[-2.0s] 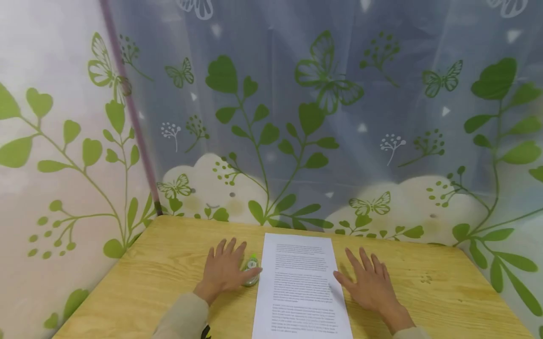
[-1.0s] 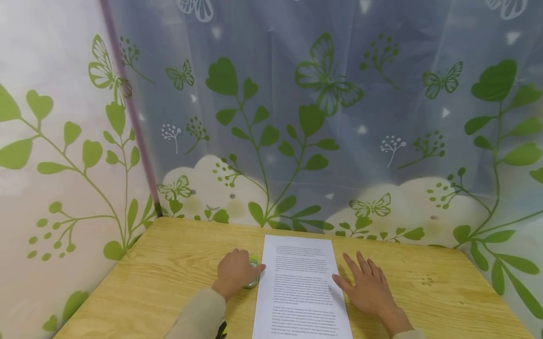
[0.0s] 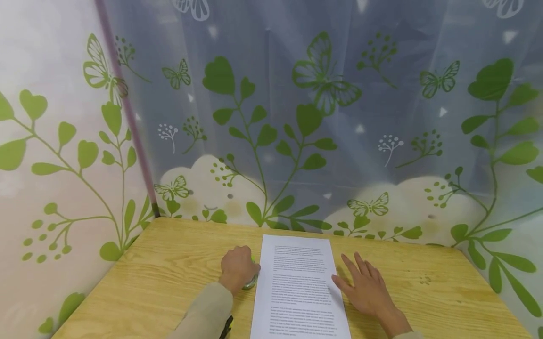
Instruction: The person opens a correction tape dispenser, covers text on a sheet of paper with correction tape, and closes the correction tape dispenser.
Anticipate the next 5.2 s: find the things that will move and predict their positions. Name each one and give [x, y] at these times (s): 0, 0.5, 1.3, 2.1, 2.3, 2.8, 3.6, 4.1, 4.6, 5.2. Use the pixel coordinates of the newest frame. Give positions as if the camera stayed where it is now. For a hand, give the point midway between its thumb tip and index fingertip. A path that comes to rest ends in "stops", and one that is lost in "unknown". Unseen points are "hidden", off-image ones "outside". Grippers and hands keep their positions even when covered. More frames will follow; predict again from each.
green correction tape dispenser: [250, 280] [246, 277] [252, 242] [274, 250] [281, 253] [296, 255] [306, 260] [309, 261] [313, 256] [317, 257]
left hand: [254, 261] [250, 258] [256, 229] [266, 240] [272, 244] [287, 247] [299, 253] [299, 254] [290, 241] [305, 251]
right hand: [335, 260] [335, 259] [335, 255] [336, 249] [333, 248] [326, 248] [313, 248] [314, 248] [324, 245] [323, 245]

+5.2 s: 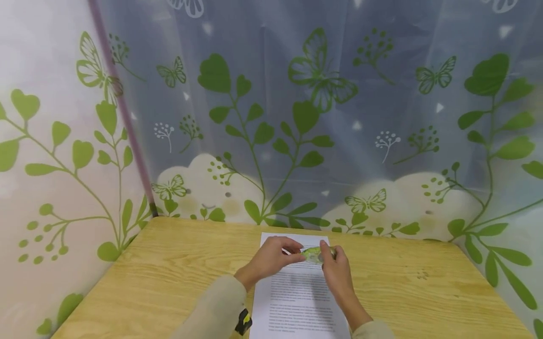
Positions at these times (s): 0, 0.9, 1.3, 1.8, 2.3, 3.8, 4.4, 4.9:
green correction tape dispenser: [316, 254] [312, 257] [311, 258] [309, 260] [318, 260] [324, 262] [320, 248] [295, 246]
left hand: [303, 249] [299, 260] [300, 261] [302, 263] [277, 245] [268, 260] unknown
right hand: [321, 243] [320, 244] [319, 245] [316, 248] [325, 247] [332, 250] [320, 238] [292, 235]

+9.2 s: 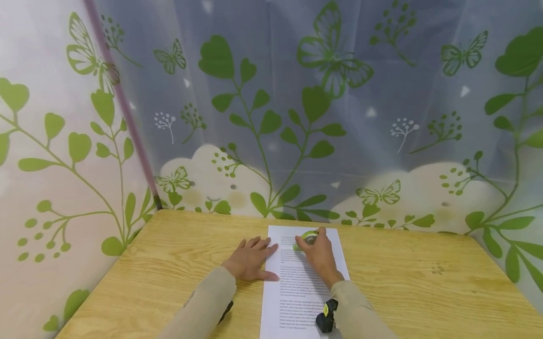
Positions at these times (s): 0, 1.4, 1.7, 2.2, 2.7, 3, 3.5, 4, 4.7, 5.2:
green correction tape dispenser: [309, 239] [317, 240] [320, 240] [323, 241] [327, 240] [329, 241] [335, 240] [338, 241] stops
right hand: [302, 232] [311, 233] [313, 233] [317, 233] [320, 233] [323, 233] [328, 233] [330, 234] [334, 233] [335, 233]

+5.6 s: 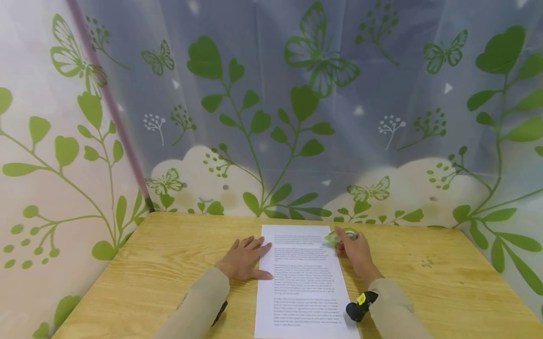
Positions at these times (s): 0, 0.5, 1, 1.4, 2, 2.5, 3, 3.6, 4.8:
green correction tape dispenser: [341, 236] [336, 238] [335, 238] [334, 237] [337, 237] [339, 238] [346, 237] [306, 233] [289, 238]
right hand: [338, 227] [329, 231] [327, 232] [326, 231] [330, 230] [333, 228] [343, 226] [300, 227] [282, 231]

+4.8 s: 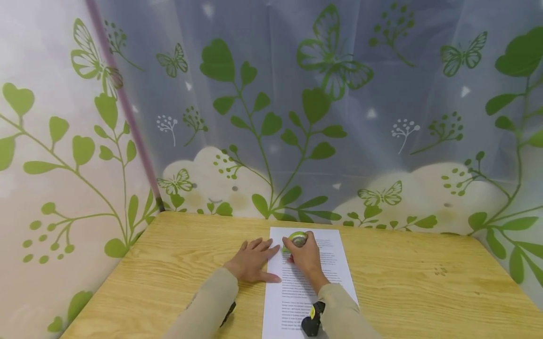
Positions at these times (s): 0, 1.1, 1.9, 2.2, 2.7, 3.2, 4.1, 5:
green correction tape dispenser: [297, 241] [300, 241] [303, 241] [306, 241] [309, 241] [311, 242] [316, 242] [321, 243]
right hand: [291, 233] [294, 236] [297, 235] [299, 235] [302, 236] [305, 236] [308, 237] [314, 238]

